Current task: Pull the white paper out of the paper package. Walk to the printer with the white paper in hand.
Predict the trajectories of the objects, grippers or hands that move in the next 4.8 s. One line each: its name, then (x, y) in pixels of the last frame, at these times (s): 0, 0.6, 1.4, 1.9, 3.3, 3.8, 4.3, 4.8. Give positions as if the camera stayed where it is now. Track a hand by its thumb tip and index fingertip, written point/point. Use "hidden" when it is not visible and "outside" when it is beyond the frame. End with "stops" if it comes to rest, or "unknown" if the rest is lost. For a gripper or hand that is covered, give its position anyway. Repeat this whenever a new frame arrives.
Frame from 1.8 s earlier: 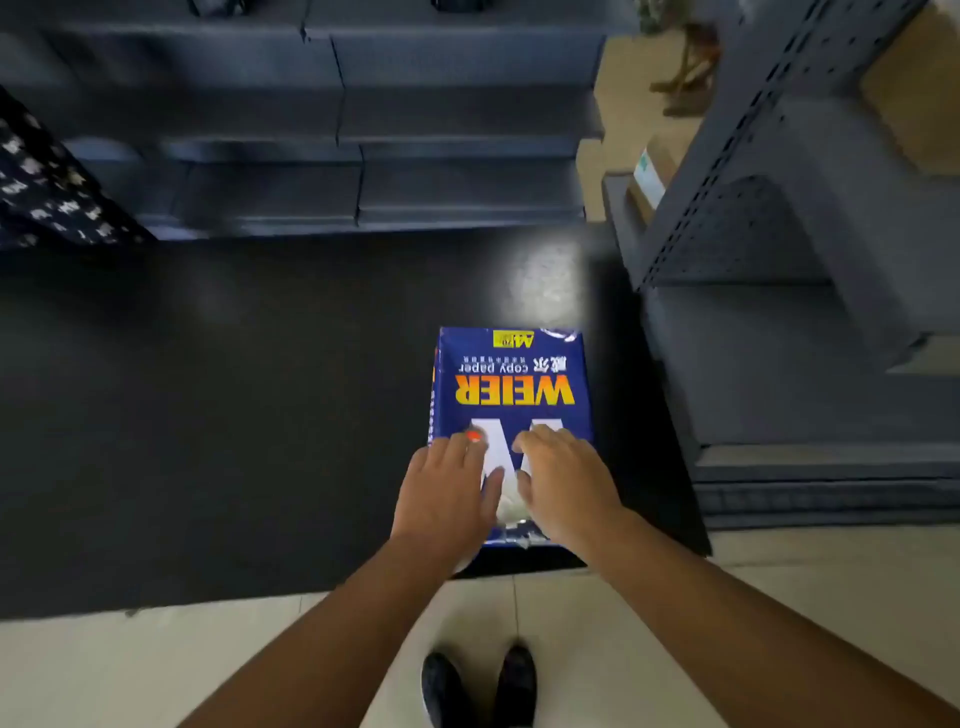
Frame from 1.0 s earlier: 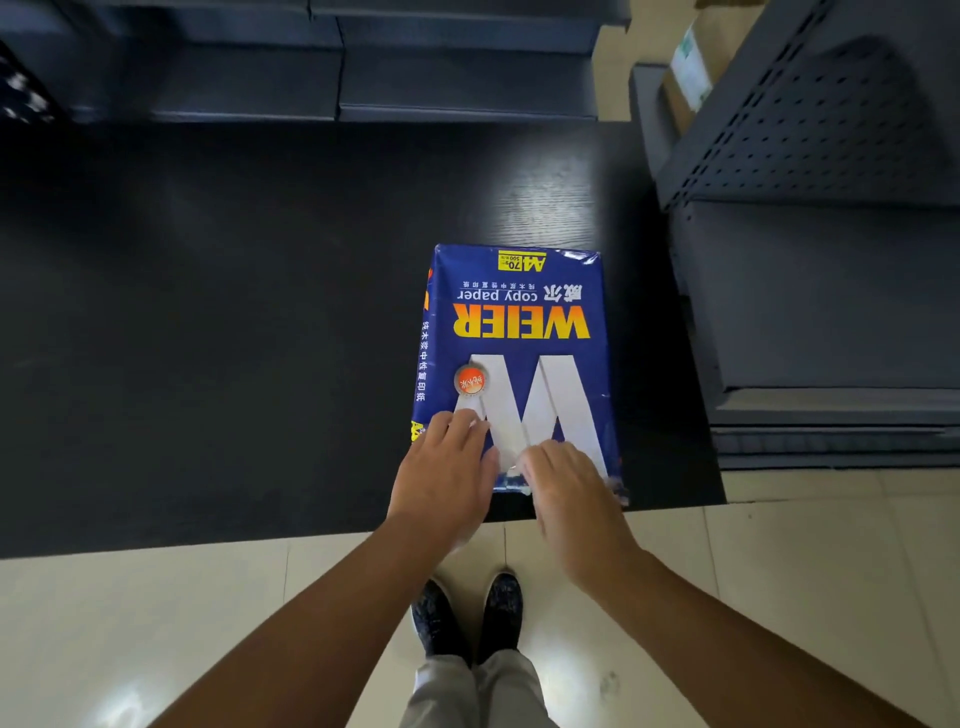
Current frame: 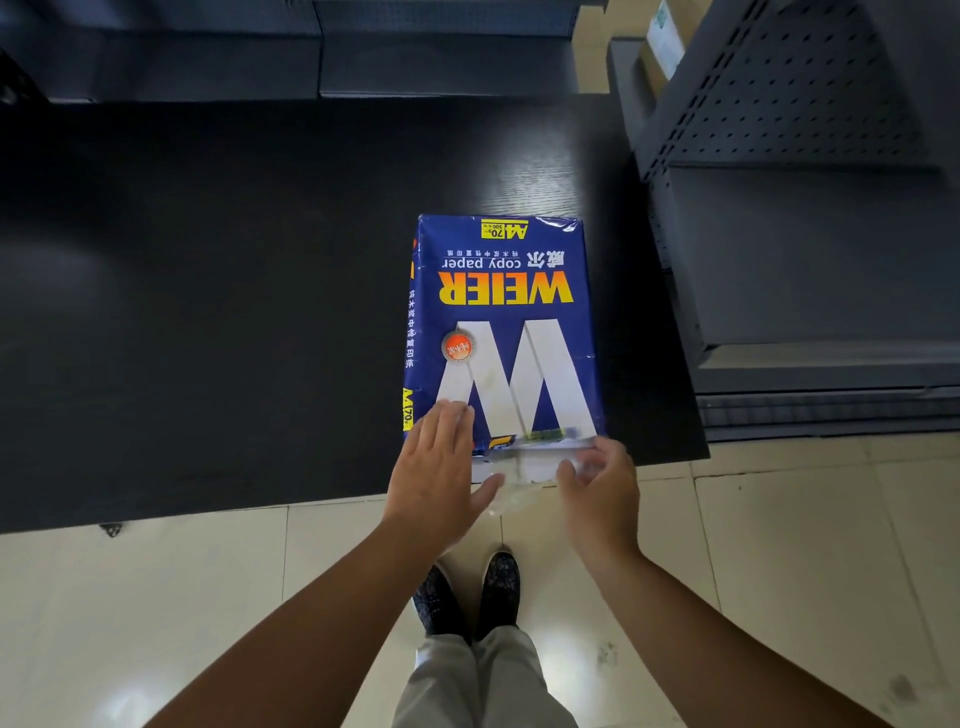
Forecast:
white paper sheets: (533, 467) (523, 467) (524, 528) (529, 630) outside hidden hidden hidden
left hand: (503, 469)/(465, 408) (497, 472)/(462, 409) (452, 522)/(415, 475) (437, 653)/(415, 613) unknown
right hand: (569, 462)/(589, 437) (571, 445)/(583, 439) (606, 545)/(607, 543) (625, 654)/(621, 597) outside outside unknown

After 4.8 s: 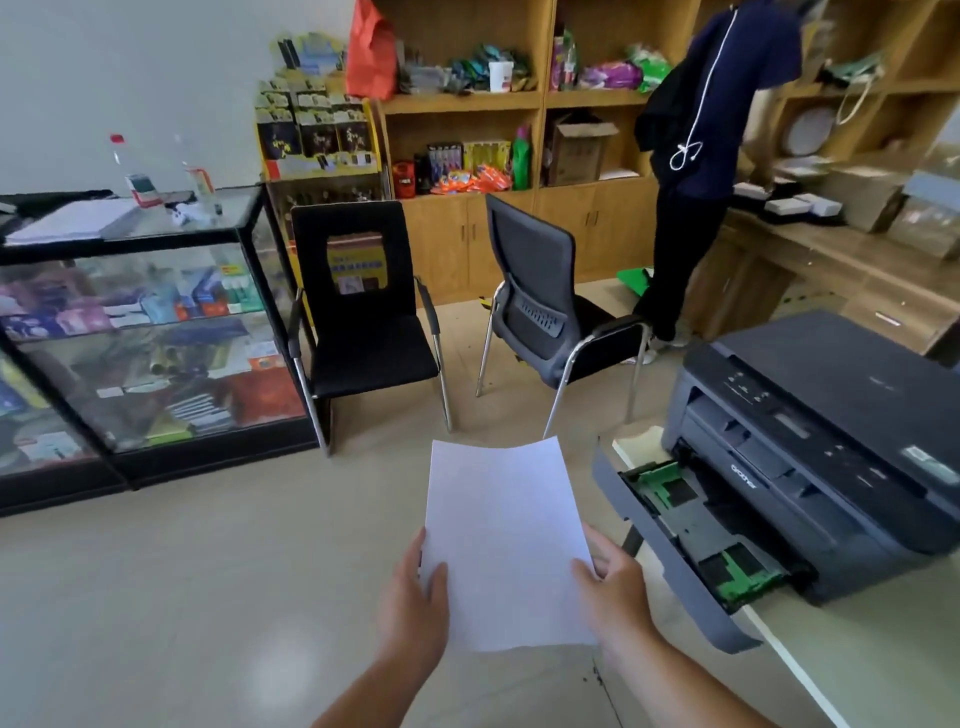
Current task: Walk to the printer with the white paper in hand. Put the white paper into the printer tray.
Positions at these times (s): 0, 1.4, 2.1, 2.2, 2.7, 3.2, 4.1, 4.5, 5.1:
white paper sheets: (506, 545) (663, 520) (673, 510) (678, 510) (692, 508) (708, 506) stops
left hand: (440, 567)/(434, 525) (621, 480)/(634, 468) (634, 472)/(653, 459) (638, 472)/(656, 463) (640, 464)/(649, 469) (633, 471)/(643, 472) (654, 461)/(663, 464) (659, 463)/(668, 460) (664, 468)/(669, 462)
right hand: (585, 574)/(567, 520) (689, 585)/(707, 575) (701, 568)/(729, 563) (709, 567)/(735, 560) (736, 561)/(756, 559) (760, 551)/(783, 558) (755, 558)/(784, 562) (752, 583)/(750, 581) (752, 582)/(749, 581)

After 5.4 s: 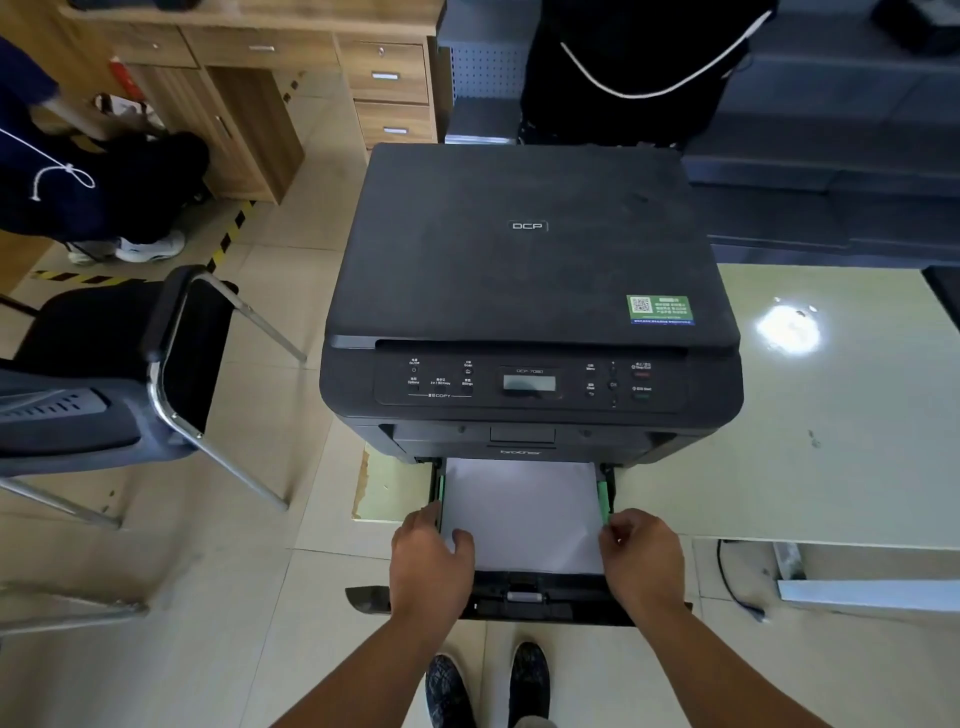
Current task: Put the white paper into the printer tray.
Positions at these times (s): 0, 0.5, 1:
left hand: (459, 524)/(438, 498) (455, 527)/(439, 502) (503, 681)/(496, 672)
right hand: (609, 528)/(606, 532) (609, 528)/(609, 529) (549, 670)/(551, 665)

